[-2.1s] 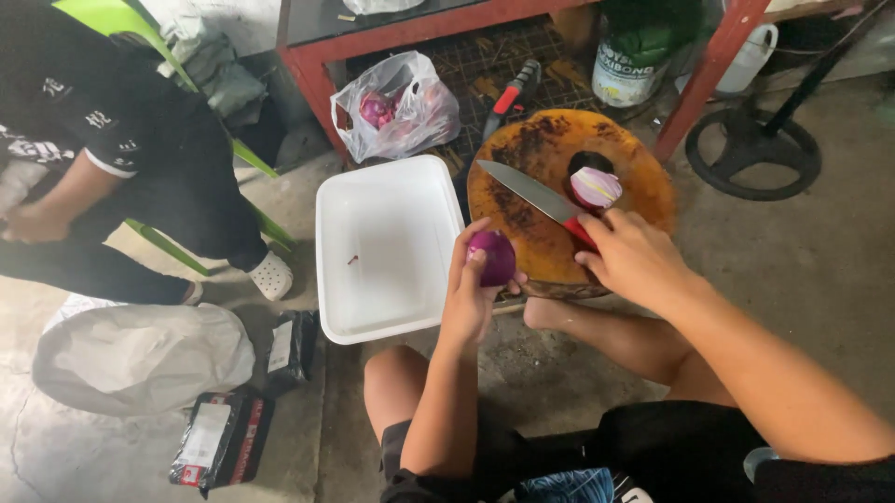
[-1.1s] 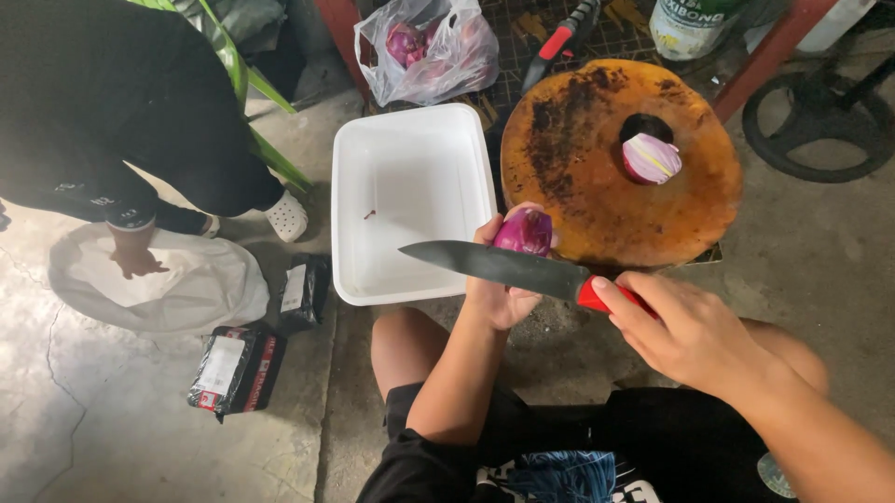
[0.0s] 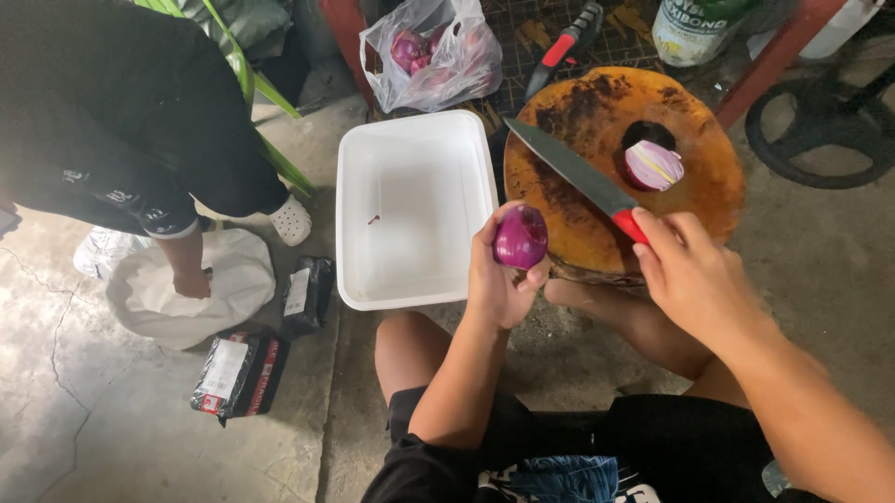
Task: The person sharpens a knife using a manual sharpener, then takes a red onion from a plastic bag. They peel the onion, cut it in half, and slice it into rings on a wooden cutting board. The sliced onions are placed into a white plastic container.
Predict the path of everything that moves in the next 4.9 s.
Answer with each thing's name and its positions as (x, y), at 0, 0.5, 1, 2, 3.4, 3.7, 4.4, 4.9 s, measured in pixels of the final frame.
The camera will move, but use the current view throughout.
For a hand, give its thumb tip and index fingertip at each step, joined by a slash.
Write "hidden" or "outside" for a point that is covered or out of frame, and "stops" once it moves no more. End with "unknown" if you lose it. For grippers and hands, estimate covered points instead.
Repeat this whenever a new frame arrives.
red-handled kitchen knife: (590, 183) (587, 191) (555, 172) (512, 145) (739, 189) (714, 196) (683, 188) (656, 201)
purple red onion half: (520, 238) (533, 248) (519, 247) (407, 224) (578, 201) (580, 229) (592, 208) (605, 209)
piece of onion peel: hidden hidden (554, 197) (390, 51) hidden hidden hidden hidden
left hand: (501, 219)/(522, 212) (508, 234)/(529, 211) (496, 236)/(521, 214) (386, 224)/(409, 202) (595, 218)/(571, 186) (599, 255)/(563, 219) (571, 216)/(591, 198) (574, 202)/(603, 193)
right hand: (643, 252)/(639, 215) (559, 251)/(572, 232) (570, 193)/(571, 203) (417, 48)/(402, 38) (731, 273)/(729, 241) (723, 275)/(718, 244) (705, 287)/(707, 233) (698, 294)/(674, 241)

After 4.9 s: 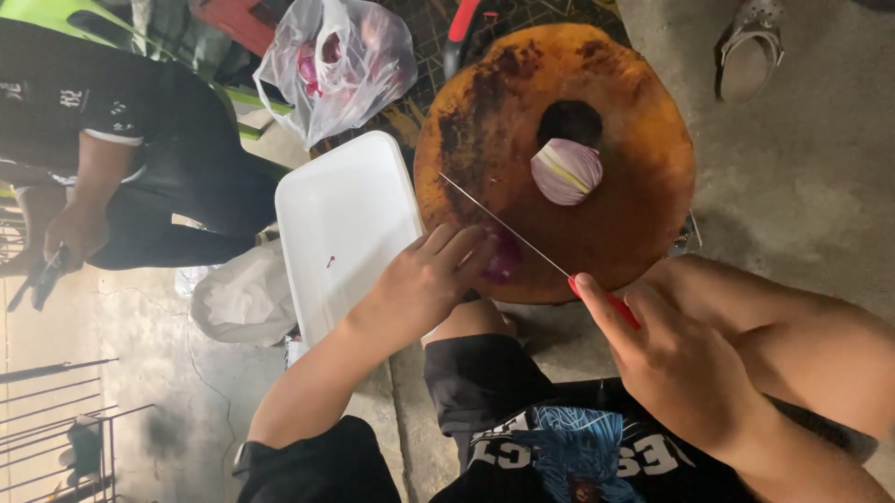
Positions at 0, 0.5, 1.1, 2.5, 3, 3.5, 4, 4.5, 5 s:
red-handled kitchen knife: (538, 254) (534, 258) (535, 256) (534, 262) (531, 262) (533, 271) (510, 243) (538, 282) (524, 267)
right hand: (625, 327)/(582, 280) (609, 332)/(572, 289) (600, 335)/(569, 291) (607, 344)/(566, 298) (606, 345)/(564, 298) (614, 347)/(573, 309) (582, 324)/(545, 280) (611, 364)/(580, 321) (595, 349)/(564, 304)

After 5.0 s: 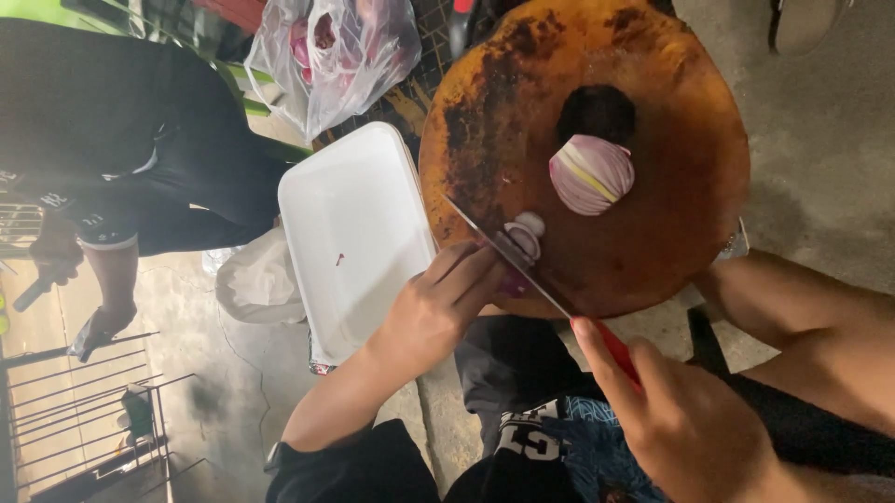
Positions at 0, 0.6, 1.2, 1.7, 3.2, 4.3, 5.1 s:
red-handled kitchen knife: (540, 288) (542, 286) (547, 308) (526, 272) (539, 307) (528, 288) (530, 271)
right hand: (620, 374)/(585, 327) (623, 373)/(579, 324) (623, 393)/(592, 355) (592, 354)/(564, 307) (616, 404)/(583, 357) (631, 380)/(575, 326) (622, 357)/(570, 305)

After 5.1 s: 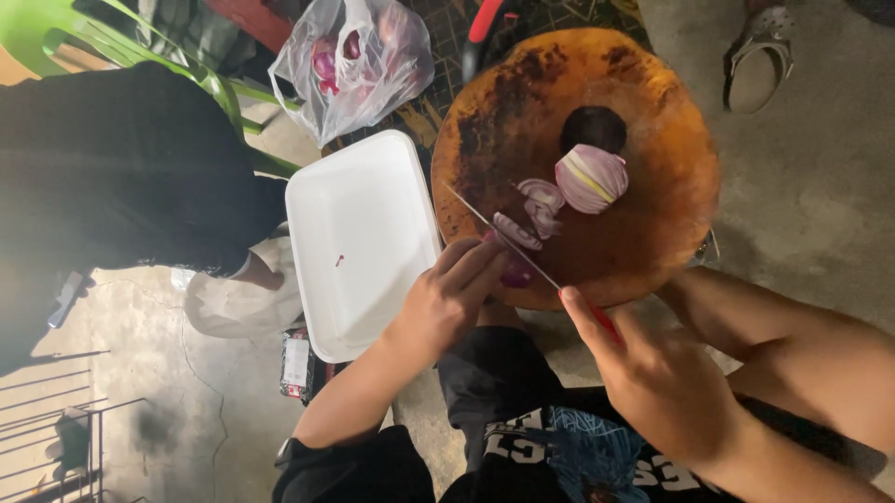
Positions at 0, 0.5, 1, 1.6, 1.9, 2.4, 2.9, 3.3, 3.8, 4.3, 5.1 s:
red-handled kitchen knife: (534, 265) (548, 296) (527, 256) (554, 234) (573, 238) (597, 224) (622, 202) (646, 236) (659, 258) (676, 251) (738, 230)
purple red onion half: (510, 270) (511, 273) (516, 266) (503, 251) stops
red and black knife sharpener: (484, 21) (484, 21) (484, 21) (484, 21) (491, 3) outside (306, 349) (276, 348) (266, 352) (142, 377) outside
white rectangular container: (361, 242) (361, 242) (361, 242) (361, 242) (361, 242) (361, 242) (361, 242) (376, 234) (368, 249) (291, 229) outside
left hand: (495, 276)/(507, 254) (493, 273)/(505, 255) (486, 270)/(505, 253) (451, 195)/(454, 184) (498, 22)/(475, 14) outside (339, 355)/(321, 373) (314, 338)/(309, 357) (319, 348)/(304, 345) (240, 366)/(211, 357) outside
right hand: (615, 345)/(571, 294) (629, 377)/(589, 330) (602, 326)/(569, 287) (621, 325)/(614, 272) (625, 326)/(625, 274) (652, 319)/(655, 264) (667, 304)/(681, 249) (675, 335)/(692, 276) (682, 353)/(701, 289) (696, 351)/(717, 288) (746, 337)/(780, 273)

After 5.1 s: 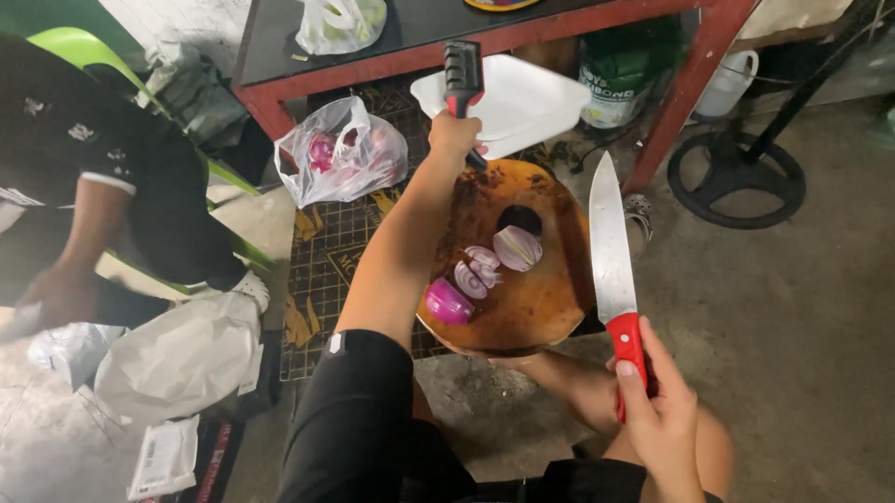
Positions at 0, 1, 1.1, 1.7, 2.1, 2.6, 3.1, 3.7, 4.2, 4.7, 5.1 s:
red-handled kitchen knife: (615, 286) (454, 289) (394, 313) (311, 316) (304, 326) (394, 286) (455, 290) (456, 297) (307, 314) (294, 310) (364, 362)
red and black knife sharpener: (460, 98) (310, 285) (303, 300) (307, 334) (316, 332) (287, 336) (287, 351) (298, 336) (306, 327) (303, 327) (319, 329)
white rectangular container: (503, 103) (447, 120) stops
left hand: (473, 124)/(467, 118) (322, 301)/(309, 298) (318, 317)/(305, 316) (324, 354)/(310, 334) (328, 355)/(313, 333) (305, 338)/(289, 320) (450, 322)/(444, 298) (398, 249)/(399, 218) (328, 347)/(303, 323) (320, 349)/(301, 327) (328, 349)/(313, 326)
right hand: (626, 364)/(644, 319) (488, 369)/(486, 316) (440, 378)/(429, 329) (352, 373)/(336, 336) (357, 379)/(325, 356) (436, 366)/(417, 330) (448, 395)/(482, 323) (509, 371)/(485, 333) (359, 380)/(340, 347) (336, 362)/(318, 328) (415, 426)/(385, 375)

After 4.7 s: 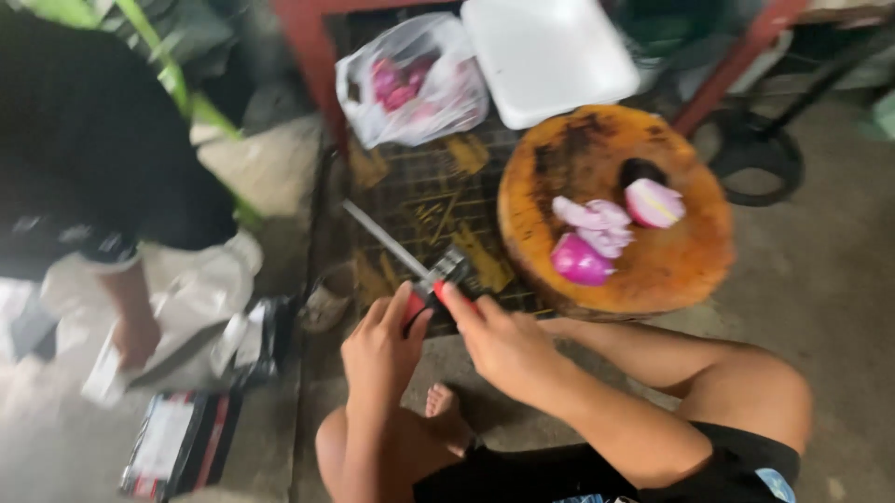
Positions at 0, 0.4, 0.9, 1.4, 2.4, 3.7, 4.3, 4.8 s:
red-handled kitchen knife: (414, 265) (506, 327) (443, 276) (459, 284) (432, 265) (453, 280) (486, 310) (488, 317)
right hand: (467, 327)/(446, 288) (579, 398)/(538, 342) (505, 349)/(476, 302) (525, 346)/(489, 301) (491, 331)/(465, 288) (519, 336)/(482, 295) (576, 369)/(517, 323) (575, 386)/(523, 333)

